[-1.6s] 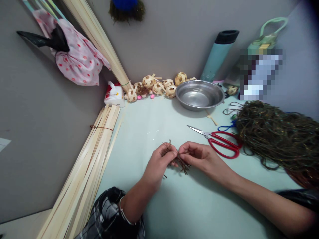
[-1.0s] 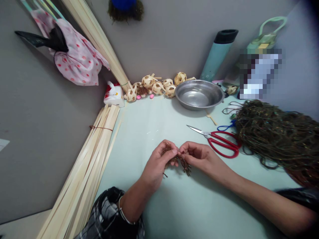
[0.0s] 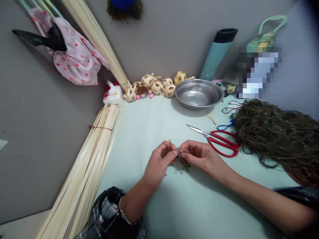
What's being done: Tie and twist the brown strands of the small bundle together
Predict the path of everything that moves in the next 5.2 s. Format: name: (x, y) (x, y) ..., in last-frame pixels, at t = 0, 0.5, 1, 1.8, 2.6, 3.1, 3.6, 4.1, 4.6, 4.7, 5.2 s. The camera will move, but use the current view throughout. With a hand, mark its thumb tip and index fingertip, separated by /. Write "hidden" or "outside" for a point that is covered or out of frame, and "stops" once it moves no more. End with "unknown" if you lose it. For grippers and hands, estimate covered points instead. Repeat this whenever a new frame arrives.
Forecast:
left hand: (179, 150)/(176, 153) (178, 149)/(177, 150) (177, 153)/(174, 145) (180, 151)/(177, 153) (180, 151)/(178, 153) (179, 152)/(176, 153) (178, 152)/(175, 154) (176, 150)/(174, 152) (181, 152)/(177, 152) (185, 155)/(179, 152) (176, 147)/(174, 149)

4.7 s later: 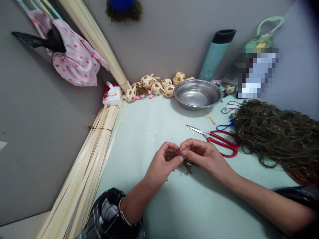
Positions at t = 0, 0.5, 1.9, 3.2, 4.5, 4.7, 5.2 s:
left hand: (184, 155)/(179, 152) (176, 147)/(174, 149) (179, 150)/(175, 153) (177, 153)/(175, 154) (177, 153)/(175, 154) (176, 151)/(174, 153) (174, 150)/(174, 153)
right hand: (180, 150)/(182, 153) (178, 151)/(180, 156) (180, 149)/(182, 157) (185, 146)/(183, 148) (183, 146)/(181, 148) (185, 150)/(178, 154) (187, 155)/(177, 154)

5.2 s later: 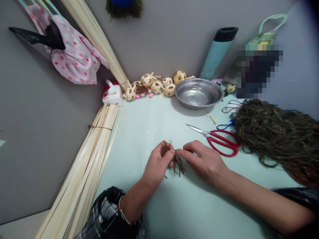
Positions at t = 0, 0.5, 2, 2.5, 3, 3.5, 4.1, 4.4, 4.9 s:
small bundle of brown strands: (171, 155) (170, 153) (166, 152) (172, 157) (173, 156) (174, 154) (174, 157) (174, 157) (176, 160)
left hand: (174, 149)/(174, 152) (174, 147)/(172, 150) (169, 145)/(168, 148) (178, 151)/(175, 154) (181, 151)/(177, 154) (179, 151)/(176, 152) (180, 151)/(176, 154) (176, 147)/(175, 150) (183, 151)/(179, 155)
right hand: (187, 154)/(177, 153) (185, 155)/(177, 157) (185, 151)/(183, 154) (180, 151)/(183, 160) (181, 147)/(183, 156) (179, 149)/(182, 155) (180, 156)/(183, 158) (179, 155)/(183, 159) (180, 147)/(179, 148)

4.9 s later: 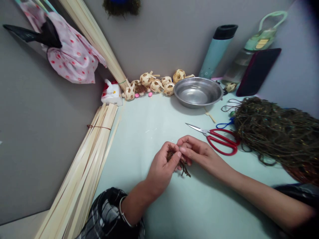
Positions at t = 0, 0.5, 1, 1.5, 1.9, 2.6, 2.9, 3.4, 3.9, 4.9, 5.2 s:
small bundle of brown strands: (176, 160) (176, 159) (174, 159) (172, 158) (175, 161) (173, 159) (172, 158) (172, 158) (177, 157) (179, 161) (171, 154)
left hand: (183, 150)/(179, 154) (181, 150)/(178, 154) (179, 148)/(176, 152) (175, 146)/(174, 152) (180, 149)/(177, 154) (176, 147)/(175, 152) (176, 146)/(174, 151) (175, 145)/(173, 149) (184, 153)/(180, 152) (188, 157)/(185, 157) (177, 146)/(175, 149)
right hand: (180, 146)/(179, 148) (181, 147)/(178, 144) (182, 146)/(180, 144) (186, 151)/(181, 154) (182, 146)/(179, 151) (187, 150)/(178, 149) (181, 148)/(174, 148) (180, 149)/(181, 154) (183, 144)/(184, 149) (186, 141)/(186, 143) (179, 153)/(180, 154)

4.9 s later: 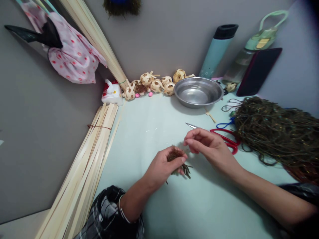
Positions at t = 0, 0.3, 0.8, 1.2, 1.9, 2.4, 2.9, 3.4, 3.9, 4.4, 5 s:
small bundle of brown strands: (178, 160) (171, 153) (172, 153) (170, 154) (167, 153) (173, 159) (173, 158) (171, 159) (171, 157) (171, 158) (168, 156)
left hand: (187, 156)/(184, 156) (176, 145)/(174, 148) (182, 151)/(176, 150) (178, 147)/(174, 149) (173, 143)/(171, 146) (180, 148)/(177, 151) (179, 148)/(176, 150) (177, 149)/(174, 151) (175, 146)/(173, 149) (176, 146)/(172, 150) (173, 144)/(171, 148)
right hand: (185, 141)/(186, 142) (178, 152)/(179, 153) (181, 148)/(183, 153) (178, 153)/(181, 155) (176, 159)/(182, 165) (180, 146)/(188, 162) (179, 148)/(181, 151) (179, 153)/(180, 154) (177, 154)/(180, 155) (184, 149)/(179, 148) (188, 148)/(184, 152)

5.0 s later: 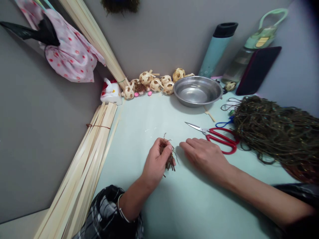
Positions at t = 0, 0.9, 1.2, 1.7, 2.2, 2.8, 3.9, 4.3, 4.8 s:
small bundle of brown strands: (167, 155) (170, 158) (169, 157) (172, 158) (171, 157) (173, 160) (173, 160) (172, 160) (170, 158)
left hand: (173, 143)/(170, 147) (176, 145)/(173, 149) (175, 145)/(172, 149) (179, 147)/(175, 151) (176, 146)/(174, 149) (180, 149)/(176, 152) (180, 151)/(176, 154) (181, 151)/(177, 153) (175, 150)/(173, 152)
right hand: (188, 147)/(184, 151) (188, 149)/(176, 151) (189, 146)/(183, 148) (178, 150)/(180, 155) (180, 148)/(183, 152) (179, 146)/(186, 159) (178, 149)/(181, 154) (179, 149)/(181, 154) (177, 155)/(181, 157)

